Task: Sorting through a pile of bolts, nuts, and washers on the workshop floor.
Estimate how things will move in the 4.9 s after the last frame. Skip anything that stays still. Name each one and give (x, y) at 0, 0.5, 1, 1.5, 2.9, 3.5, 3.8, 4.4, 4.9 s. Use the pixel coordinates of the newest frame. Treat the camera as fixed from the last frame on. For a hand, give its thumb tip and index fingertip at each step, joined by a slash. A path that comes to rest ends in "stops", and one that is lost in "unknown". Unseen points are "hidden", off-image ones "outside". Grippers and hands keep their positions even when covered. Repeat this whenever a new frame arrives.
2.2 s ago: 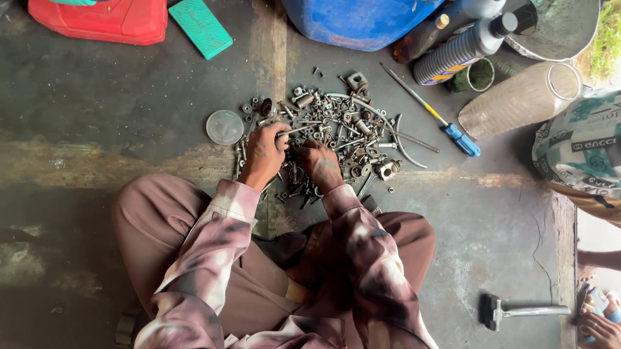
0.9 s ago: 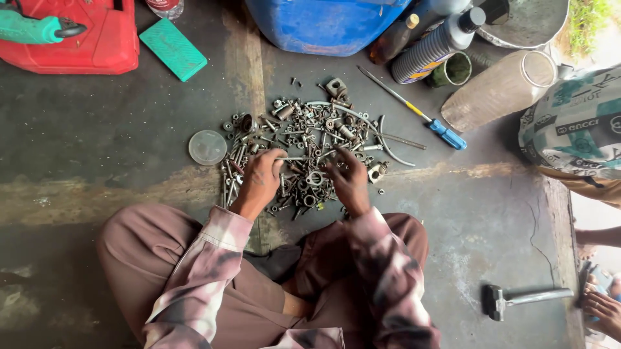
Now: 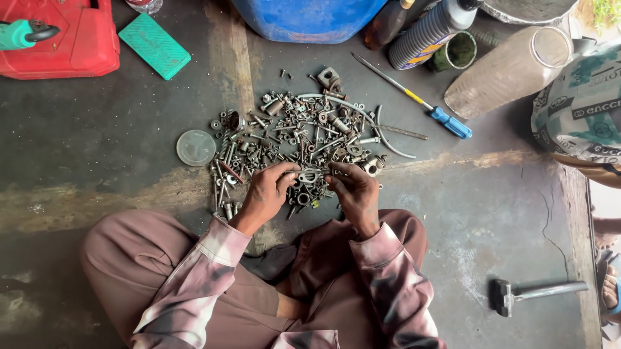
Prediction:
long steel bolt: (307, 172) (313, 179) (309, 178) (311, 183) (359, 201) (307, 206) (303, 200) (298, 190) (292, 187)
small steel nut: (327, 174) (311, 179) (307, 178) (308, 182) hidden hidden hidden hidden hidden
left hand: (291, 174)/(297, 167) (301, 183)/(309, 162) (301, 184)/(305, 164) (301, 186)/(303, 178) (273, 291)/(246, 277) (307, 210)/(309, 199) (308, 204)/(303, 198) (290, 188)/(290, 194) (287, 187)/(289, 192)
right hand: (327, 180)/(330, 164) (313, 187)/(314, 174) (312, 187)/(312, 174) (307, 192)/(310, 177) (356, 203)/(355, 196) (312, 222)/(313, 214) (308, 210)/(306, 200) (325, 128)/(327, 115) (325, 161)/(326, 153)

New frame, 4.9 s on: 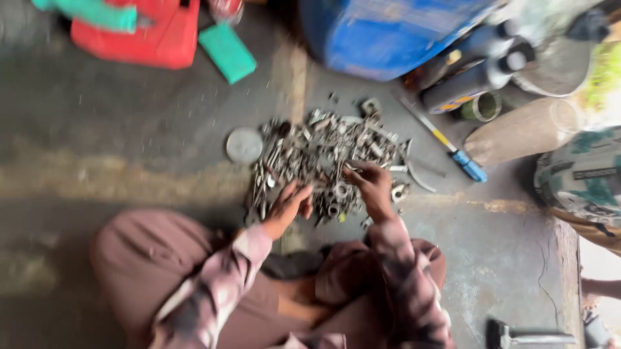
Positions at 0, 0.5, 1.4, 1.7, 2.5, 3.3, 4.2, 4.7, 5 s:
long steel bolt: (312, 188) (323, 203) (334, 209) (334, 213) (318, 192) (323, 194) (327, 199) (328, 202) (326, 204)
small steel washer: (346, 170) (343, 202) (331, 209) (331, 212) hidden hidden hidden hidden hidden
left hand: (309, 187)/(309, 193) (320, 198)/(323, 204) (324, 202)/(334, 210) (326, 207)/(333, 213) (313, 192)/(314, 197) (315, 195)/(317, 197) (319, 199)/(322, 202) (326, 208)/(327, 202) (325, 209)/(325, 202)
right hand: (347, 169)/(348, 162) (343, 207)/(347, 195) (327, 218)/(331, 205) (326, 221)/(329, 208) (352, 184)/(347, 178) (356, 168)/(359, 160) (336, 206)/(336, 197) (331, 209)/(331, 198) (330, 212)/(330, 199)

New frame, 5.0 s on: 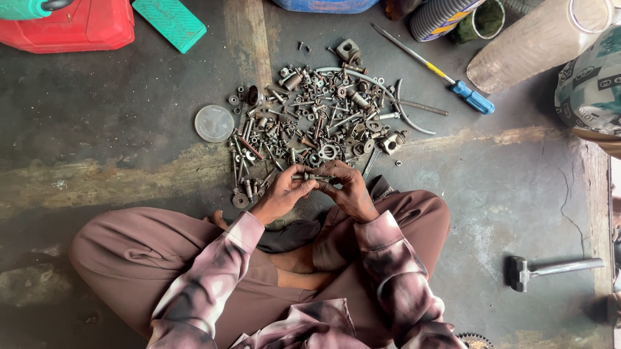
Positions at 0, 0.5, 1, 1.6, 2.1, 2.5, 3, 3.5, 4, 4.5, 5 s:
long steel bolt: (311, 177) (282, 153) (295, 145) (292, 152) (300, 161) (300, 161) (307, 164) (307, 168) (308, 171) (237, 136) (238, 129)
small metal washer: hidden hidden hidden (337, 113) (330, 159) (323, 159) (309, 164) hidden hidden hidden hidden
left hand: (312, 183)/(312, 174) (284, 151)/(285, 148) (291, 152)/(292, 148) (292, 157)/(294, 151) (302, 167)/(304, 159) (302, 167)/(306, 160) (305, 169)/(309, 163) (308, 171)/(309, 164) (311, 174)/(310, 171) (238, 129)/(242, 129) (246, 132)/(255, 131)
right hand: (314, 186)/(313, 172) (332, 150)/(337, 139) (311, 123)/(316, 109) (338, 116)/(332, 119) (333, 166)/(332, 152) (329, 163)/(323, 153) (314, 173)/(312, 162) (313, 176)/(315, 161) (313, 177)/(314, 165) (304, 170)/(306, 159) (261, 148)/(259, 129)

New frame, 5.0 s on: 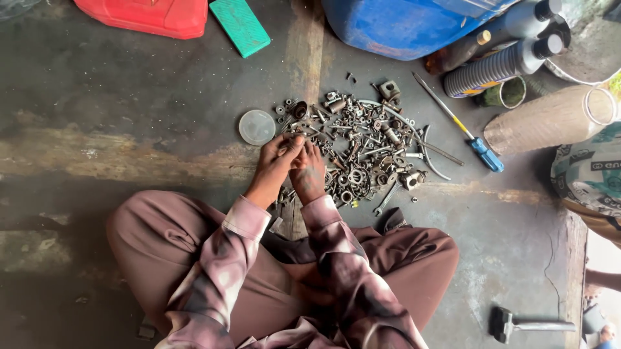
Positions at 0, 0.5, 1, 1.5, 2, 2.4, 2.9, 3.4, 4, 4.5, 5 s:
long steel bolt: (291, 138) (300, 145) (272, 129) (290, 134) (329, 183) (335, 186) (334, 187) (343, 194) stops
steel hex nut: hidden hidden hidden hidden (361, 196) (356, 194) (354, 195) (351, 197) (342, 196) stops
left hand: (300, 142)/(305, 142) (306, 149)/(311, 153) (264, 121)/(274, 124) (296, 137)/(302, 141) (339, 189)/(337, 187) (343, 190)/(339, 187) (341, 192)/(337, 188) (345, 200)/(343, 193) stops
right hand: (294, 159)/(296, 141) (289, 159)/(293, 150) (287, 156)/(287, 142) (281, 160)/(289, 155) (366, 199)/(372, 186) (356, 198)/(358, 189) (354, 200)/(358, 190) (349, 204)/(351, 194) stops

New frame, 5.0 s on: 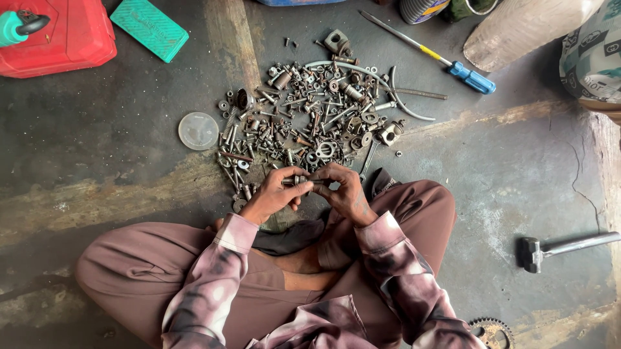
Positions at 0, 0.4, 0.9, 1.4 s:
right hand: (311, 188)/(311, 177) (318, 183)/(317, 144) (309, 124)/(316, 112) (311, 116)/(325, 108)

